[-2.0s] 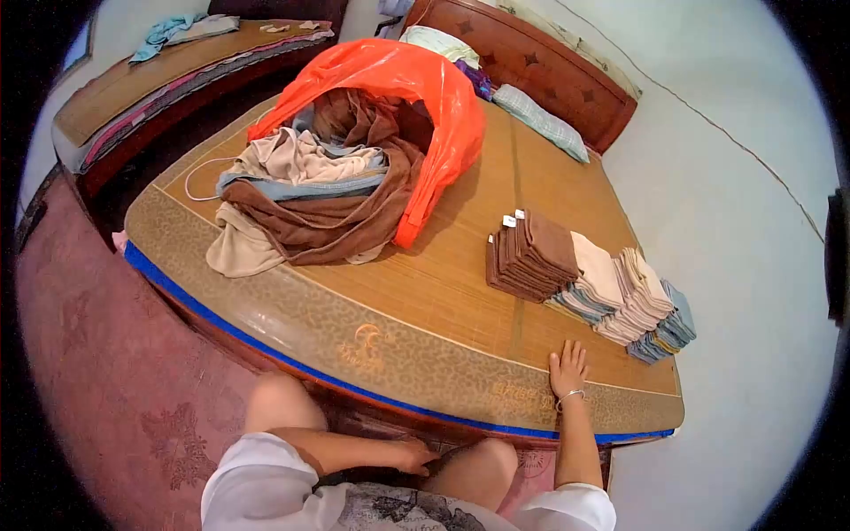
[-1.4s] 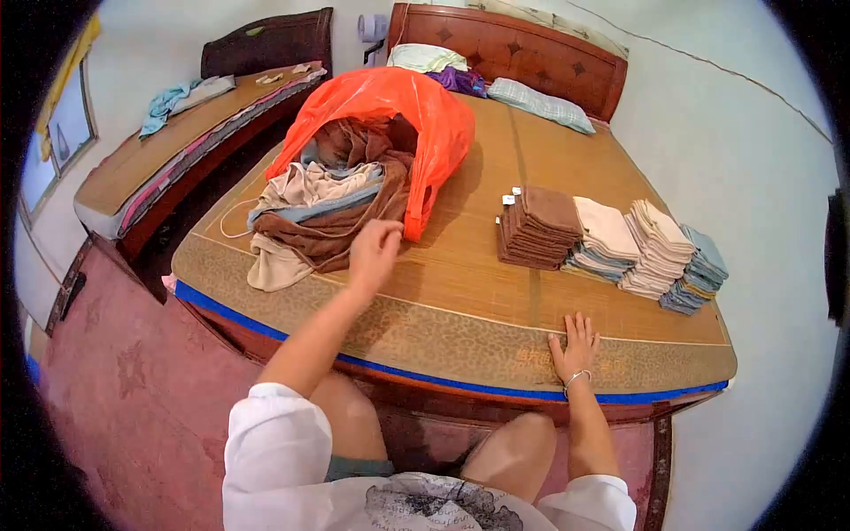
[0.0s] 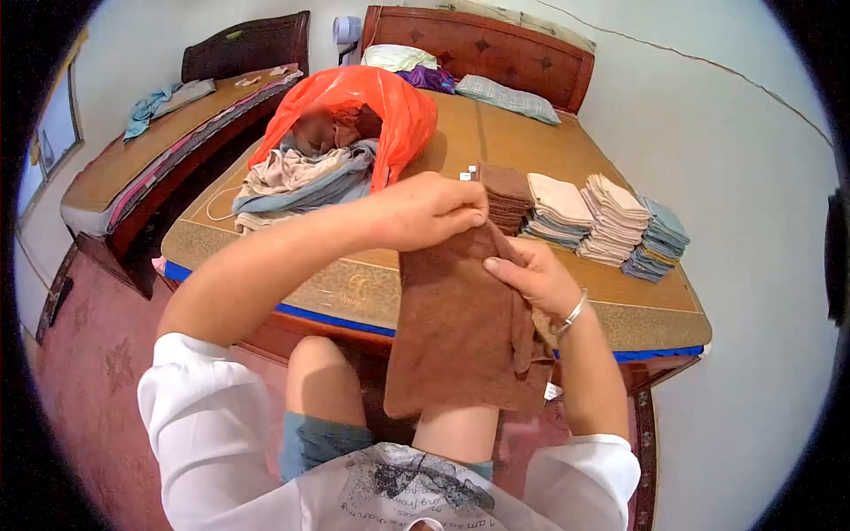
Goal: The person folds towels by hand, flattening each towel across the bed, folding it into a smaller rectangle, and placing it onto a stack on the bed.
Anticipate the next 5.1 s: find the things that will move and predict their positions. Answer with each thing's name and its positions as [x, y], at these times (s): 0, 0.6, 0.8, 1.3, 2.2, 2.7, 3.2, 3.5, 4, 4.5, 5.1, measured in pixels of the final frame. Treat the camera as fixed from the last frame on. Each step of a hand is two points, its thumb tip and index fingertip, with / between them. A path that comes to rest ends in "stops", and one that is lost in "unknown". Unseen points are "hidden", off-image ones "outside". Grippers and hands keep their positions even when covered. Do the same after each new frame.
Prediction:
brown towel: [458, 325] [478, 272] [474, 258] [452, 195] [439, 321] [430, 315] [437, 318] [438, 316] stops
left hand: [480, 224]/[471, 215] [382, 214]/[384, 203] [343, 191]/[339, 183] [311, 135]/[319, 126] [342, 283]/[334, 273] [334, 232]/[332, 227] [380, 277]/[372, 248] [377, 260]/[367, 233] [373, 255]/[365, 231] [390, 272]/[385, 248] [442, 265]/[435, 248]
right hand: [487, 268]/[473, 251] [601, 237]/[604, 236] [640, 229]/[644, 231] [642, 210]/[638, 196] [549, 306]/[550, 300] [535, 294]/[545, 280] [525, 289]/[544, 273] [531, 284]/[548, 268] [496, 331]/[513, 305] [499, 345]/[516, 320] [384, 333]/[386, 328]

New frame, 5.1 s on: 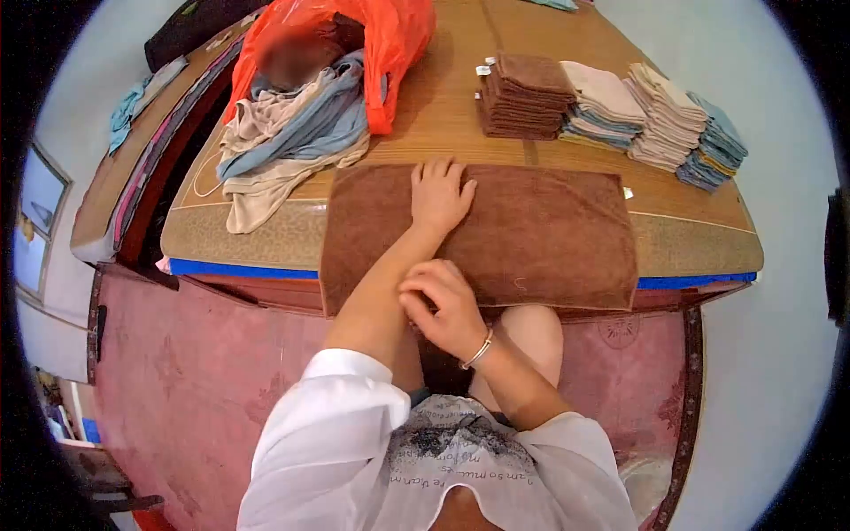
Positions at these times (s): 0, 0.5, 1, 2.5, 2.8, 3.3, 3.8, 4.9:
left hand: [472, 183]/[460, 162] [473, 183]/[461, 165] [472, 182]/[461, 164] [472, 182]/[460, 163] [472, 182]/[460, 163] [471, 183]/[461, 163] [447, 218]/[445, 198] [339, 298]/[338, 296]
right hand: [410, 295]/[412, 287] [403, 311]/[407, 300] [411, 302]/[414, 290] [404, 292]/[406, 265] [425, 298]/[425, 282] [521, 289]/[530, 285] [620, 331]/[625, 324] [652, 312]/[652, 303]

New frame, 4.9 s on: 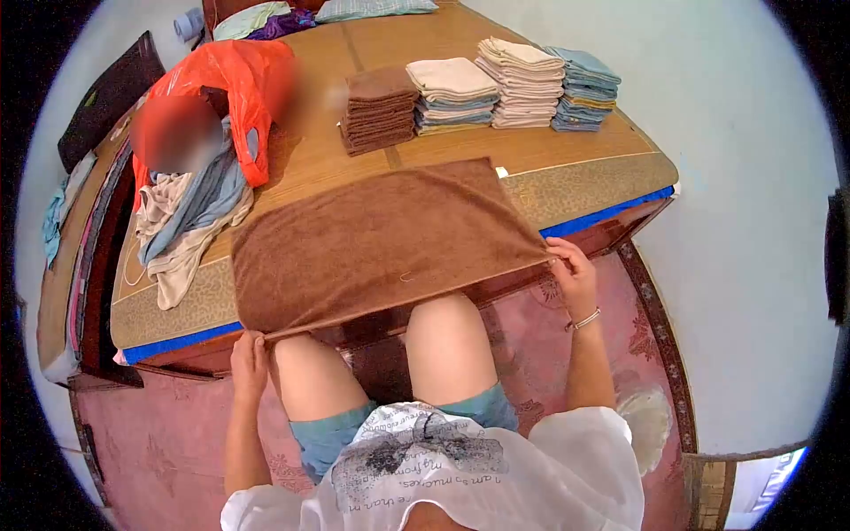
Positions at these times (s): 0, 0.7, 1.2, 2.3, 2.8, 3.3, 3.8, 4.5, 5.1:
brown towel: [385, 242] [371, 242] [368, 243] [368, 233] [366, 255] [367, 255] [368, 247] [365, 248] [371, 245]
left hand: [260, 339]/[260, 338] [219, 279]/[221, 271] [234, 254]/[228, 251] [185, 271]/[185, 266] [178, 269]/[179, 263] [219, 252]/[214, 253] [319, 258]/[308, 233] [286, 263]/[268, 233] [341, 254]/[326, 221]
right hand: [553, 259]/[549, 250] [503, 165]/[504, 161] [482, 167]/[484, 165] [537, 172]/[535, 162] [540, 166]/[539, 158] [491, 176]/[497, 173] [392, 243]/[398, 217] [428, 220]/[438, 186] [422, 218]/[434, 185]

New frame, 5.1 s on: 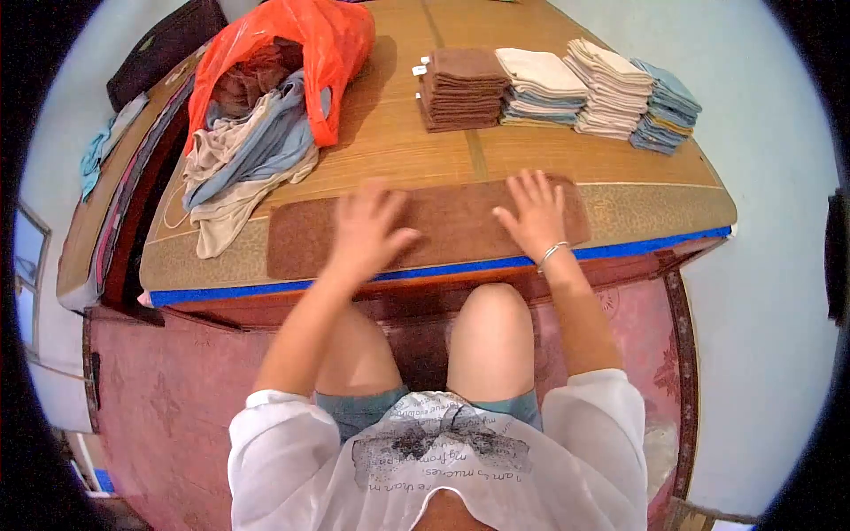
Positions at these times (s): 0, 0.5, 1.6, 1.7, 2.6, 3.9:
brown towel: [432, 226] [423, 229] [412, 231] [410, 230] [448, 224] [413, 226]
right hand: [498, 210]/[515, 179] [484, 221]/[496, 189] [317, 259]/[315, 225] [318, 259]/[315, 224] [561, 198]/[580, 177] [456, 217]/[460, 195]

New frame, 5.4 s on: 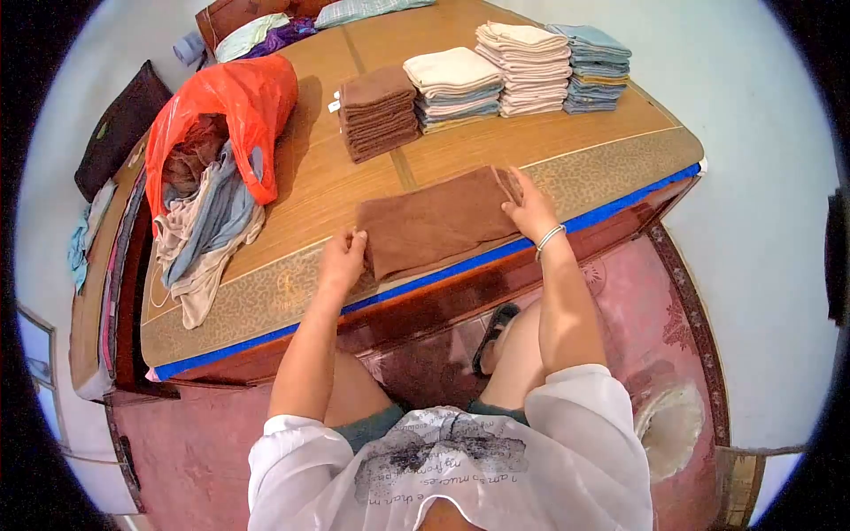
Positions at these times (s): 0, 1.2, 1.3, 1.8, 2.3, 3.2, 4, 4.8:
brown towel: [436, 223] [420, 226] [420, 227] [420, 226] [421, 228] [424, 225] [410, 234] [377, 243]
left hand: [364, 230]/[359, 239] [354, 278]/[355, 268] [355, 281]/[356, 271] [360, 281]/[361, 271] [365, 285]/[362, 277] [417, 253]/[405, 217] [379, 240]/[356, 209] [306, 245]/[292, 234]
right hand: [504, 206]/[513, 166] [497, 211]/[502, 218] [495, 219]/[504, 225] [500, 222]/[510, 226] [502, 225]/[504, 219] [478, 171]/[483, 166] [444, 208]/[460, 175] [369, 271]/[369, 230]

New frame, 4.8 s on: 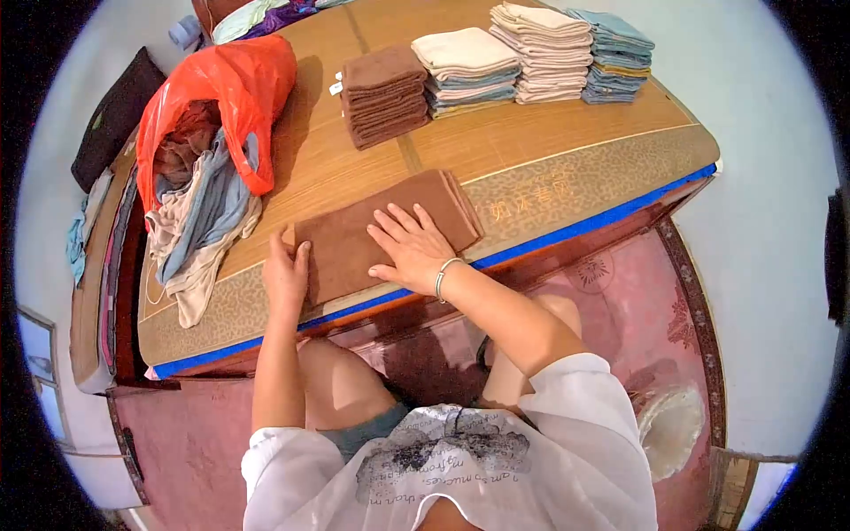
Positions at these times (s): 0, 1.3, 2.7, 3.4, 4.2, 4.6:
brown towel: [382, 239] [385, 233] [376, 236] [332, 233] [332, 241] [325, 247]
left hand: [305, 241]/[291, 229] [368, 244]/[342, 209] [403, 242]/[384, 207] [321, 228]/[319, 212] [313, 236]/[290, 212] [305, 262]/[283, 223]
right hand: [374, 270]/[374, 225] [413, 210]/[418, 179] [448, 213]/[462, 203] [340, 290]/[311, 253] [366, 273]/[336, 250] [360, 273]/[332, 253]

